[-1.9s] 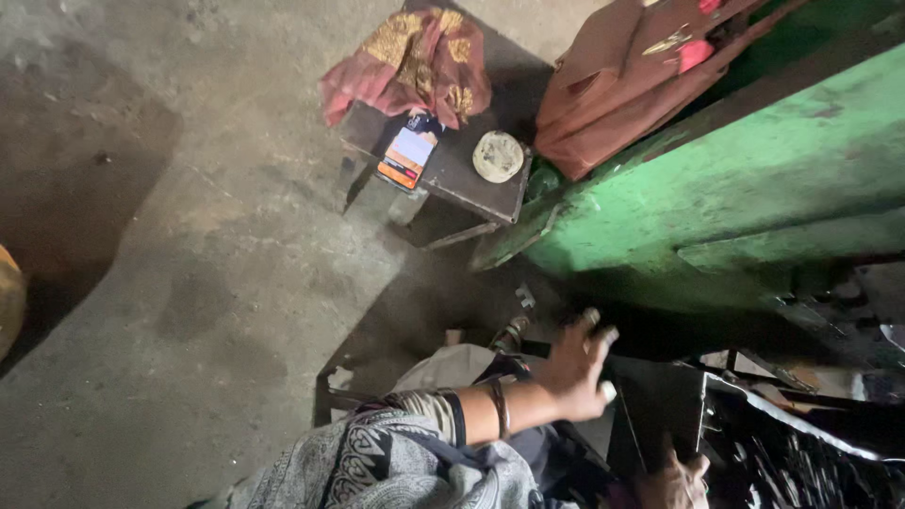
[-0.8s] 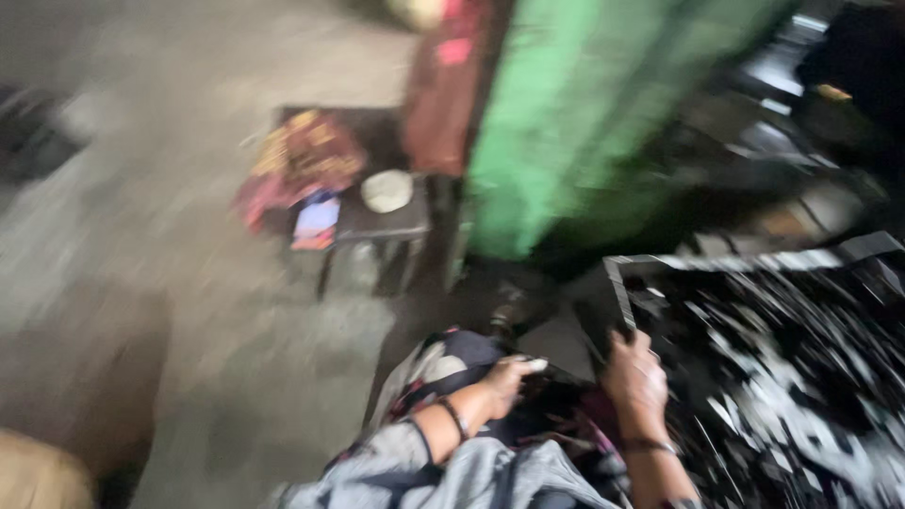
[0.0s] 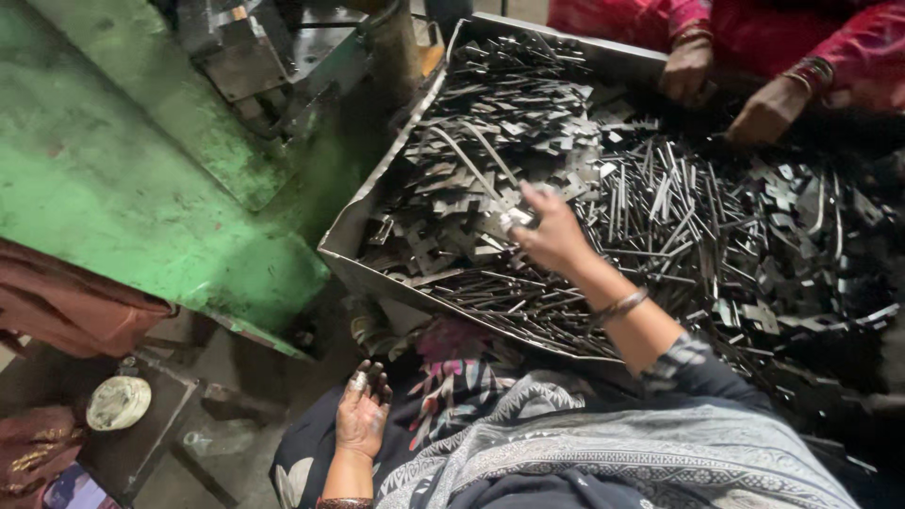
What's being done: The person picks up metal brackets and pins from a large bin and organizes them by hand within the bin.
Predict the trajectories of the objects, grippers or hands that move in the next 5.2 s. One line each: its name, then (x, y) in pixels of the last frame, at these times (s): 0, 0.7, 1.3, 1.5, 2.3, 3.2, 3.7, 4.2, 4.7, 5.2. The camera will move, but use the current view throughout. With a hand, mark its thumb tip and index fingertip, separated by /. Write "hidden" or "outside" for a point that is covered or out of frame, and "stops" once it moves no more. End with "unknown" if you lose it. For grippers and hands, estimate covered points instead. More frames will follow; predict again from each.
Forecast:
U-shaped metal rod tool: (484, 170) (461, 100) (476, 130) (504, 148) (495, 141) (564, 228) (629, 279) (439, 164) (518, 239) (592, 272)
left hand: (360, 378)/(366, 364) (378, 370)/(386, 360) (372, 367)/(379, 369) (362, 369)/(365, 358) (366, 371)/(369, 364) (359, 371)/(363, 360) (362, 371)/(365, 360) (366, 377)/(369, 367) (367, 371)/(371, 359) (347, 379)/(348, 362)
right hand: (512, 227)/(522, 183) (482, 128)/(491, 117) (505, 167)/(514, 126) (563, 184)/(552, 136) (515, 183)/(547, 147) (630, 267)/(605, 223) (648, 332)/(650, 262) (468, 192)/(474, 160) (579, 278)/(560, 213) (643, 338)/(660, 263)

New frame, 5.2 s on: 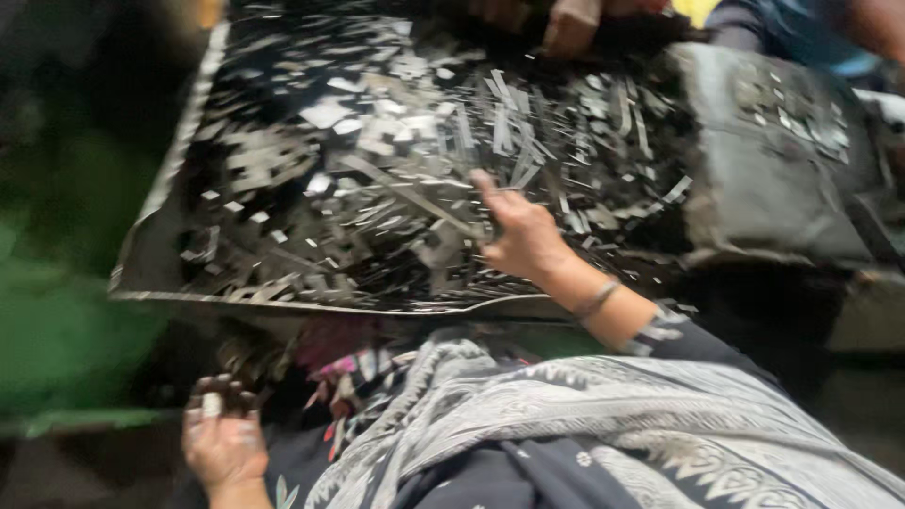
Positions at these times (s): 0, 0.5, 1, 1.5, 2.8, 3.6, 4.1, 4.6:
U-shaped metal rod tool: (424, 195) (643, 159) (663, 177) (655, 195) (651, 168) (493, 170) (685, 204) (678, 187)
left hand: (208, 401)/(201, 383) (324, 269)/(308, 249) (345, 262)/(331, 246) (349, 265)/(334, 248) (349, 268)/(322, 249) (339, 269)/(314, 257) (330, 277)/(310, 260) (338, 280)/(316, 265)
right hand: (486, 242)/(479, 169) (609, 204)/(650, 188) (641, 200)/(666, 211) (649, 246)/(678, 228) (648, 165)/(657, 156) (481, 186)/(504, 130) (672, 202)/(685, 206) unknown

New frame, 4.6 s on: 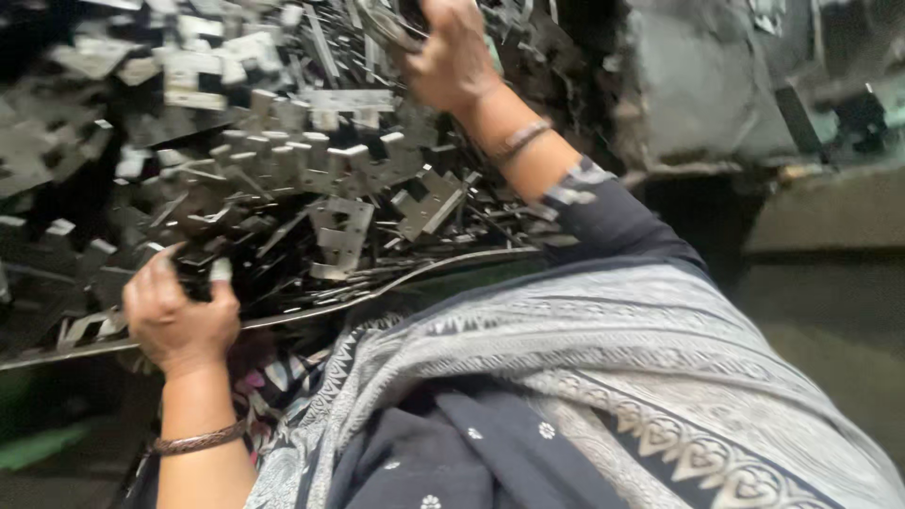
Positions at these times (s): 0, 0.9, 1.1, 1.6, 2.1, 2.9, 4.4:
U-shaped metal rod tool: (594, 86) (561, 43) (582, 56) (601, 128) (576, 66) (592, 90) (111, 153)
left hand: (214, 268)/(177, 259) (198, 283)/(173, 271) (199, 286)/(173, 275) (189, 292)/(163, 280) (186, 296)/(163, 285) (195, 290)/(164, 275) (182, 227)/(169, 208)

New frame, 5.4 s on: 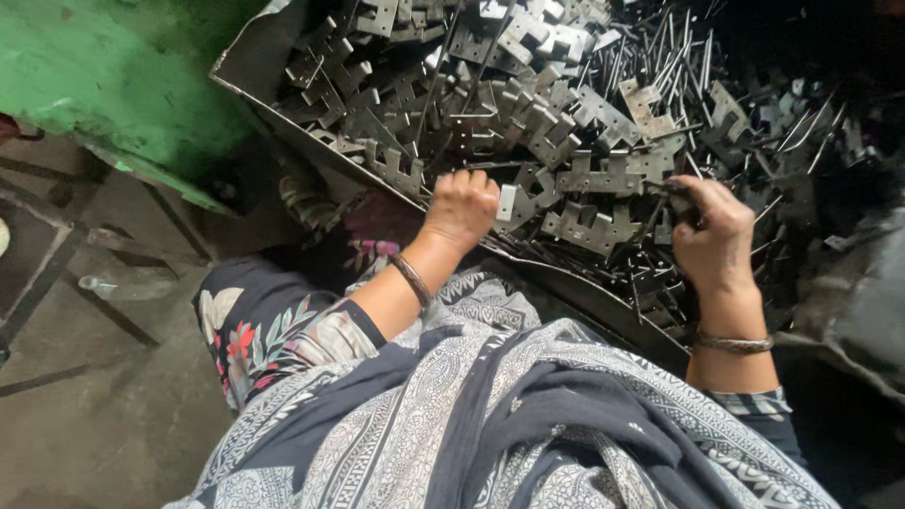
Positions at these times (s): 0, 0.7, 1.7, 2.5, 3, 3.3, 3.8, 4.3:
notched metal hinge plate: (488, 198) (523, 205) outside hidden hidden hidden hidden hidden
notched metal hinge plate: (672, 192) (559, 216) outside hidden hidden hidden hidden hidden
notched metal hinge plate: hidden hidden (529, 123) (457, 192) (432, 162) (531, 188) (854, 208) hidden
notched metal hinge plate: hidden hidden hidden (631, 205) (651, 181) (551, 196) (851, 222) hidden
left hand: (484, 195)/(485, 193) (522, 181)/(547, 171) (503, 101)/(520, 97) (448, 195)/(449, 194) (449, 142)/(462, 132) (540, 179)/(560, 186) (537, 204)/(575, 178) (537, 193)/(542, 182)
right hand: (690, 215)/(681, 176) (573, 244)/(576, 177) (727, 216)/(753, 175) (662, 217)/(653, 189) (648, 184)/(672, 135) (557, 244)/(550, 179) (844, 254)/(891, 204) (876, 276)/outside

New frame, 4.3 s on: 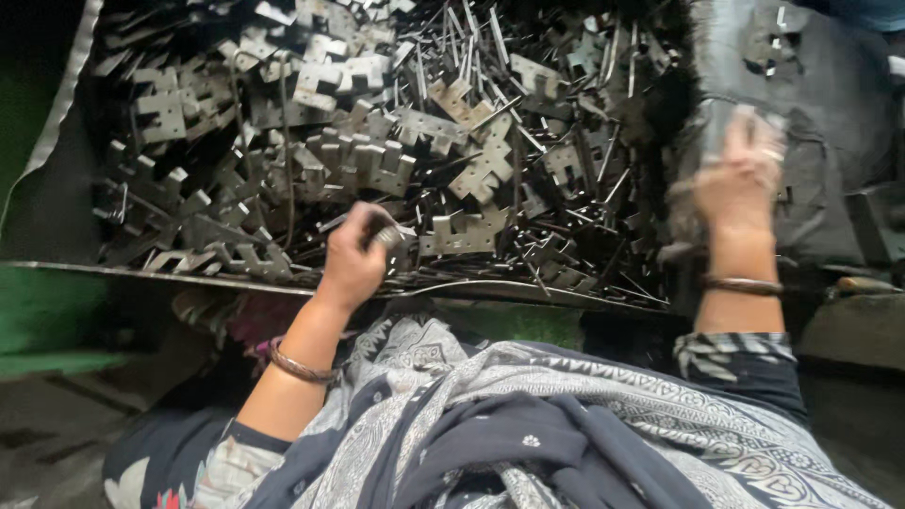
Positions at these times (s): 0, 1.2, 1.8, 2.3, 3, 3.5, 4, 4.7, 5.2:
notched metal hinge plate: (387, 238) (325, 256) (283, 243) (462, 189) (757, 155) (757, 155) hidden hidden hidden
notched metal hinge plate: hidden (604, 153) (537, 158) (470, 185) (769, 158) (769, 158) hidden hidden hidden
notched metal hinge plate: hidden hidden hidden hidden hidden (414, 150) (431, 143) (430, 204) (674, 130)
notched metal hinge plate: hidden hidden hidden hidden hidden (545, 185) (534, 156) (494, 180) (681, 121)
left hand: (385, 230)/(385, 218) (326, 260)/(330, 257) (288, 205)/(297, 197) (462, 224)/(448, 190) (376, 147)/(358, 123) (442, 180)/(442, 178) (460, 184)/(458, 182) (437, 193)/(438, 176) (434, 183)/(386, 165)
right hand: (698, 165)/(729, 121) (600, 150)/(611, 140) (562, 180)/(558, 156) (510, 210)/(495, 180) (524, 209)/(523, 165) (563, 182)/(570, 160) (578, 180)/(569, 146) (506, 211)/(501, 172) (691, 151)/(678, 135)

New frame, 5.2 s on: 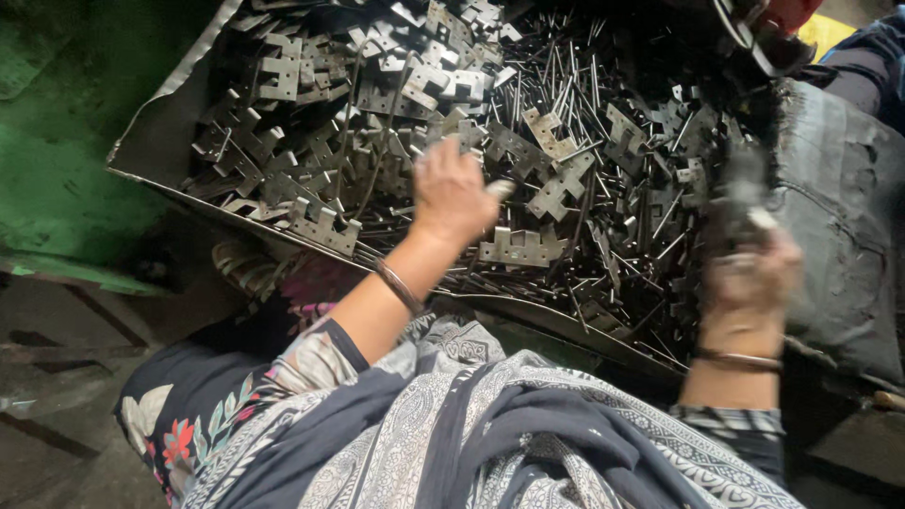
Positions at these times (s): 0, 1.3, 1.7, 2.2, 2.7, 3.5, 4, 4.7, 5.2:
notched metal hinge plate: hidden (504, 147) (498, 196) (806, 237) (819, 241) hidden hidden hidden hidden
notched metal hinge plate: hidden (649, 192) (541, 202) (814, 242) (829, 247) hidden hidden hidden hidden
notched metal hinge plate: hidden hidden hidden hidden hidden (503, 146) (617, 182) (810, 249) (810, 249)
notched metal hinge plate: hidden hidden hidden hidden hidden (656, 156) (630, 188) (820, 256) (820, 256)
notched metal hinge plate: hidden hidden hidden hidden hidden hidden hidden (495, 143) (505, 198)
notched metal hinge plate: (561, 187) (561, 187) (561, 187) (561, 187) (561, 187) (561, 187) (561, 187) (561, 187) (605, 176)
left hand: (510, 192)/(470, 165) (490, 153)/(490, 141) (508, 173)/(524, 168) (458, 184)/(427, 166) (494, 151)/(479, 150) (516, 147)/(522, 143) (563, 190)/(535, 153) (507, 153)/(495, 146) (497, 194)/(495, 192)
right hand: (749, 227)/(740, 210) (682, 201)/(691, 177) (567, 234)/(572, 193) (830, 229)/(837, 218) (613, 189)/(623, 138) (649, 189)/(666, 157) (645, 218)/(648, 190) (609, 200)/(642, 146) (612, 179)/(625, 159)

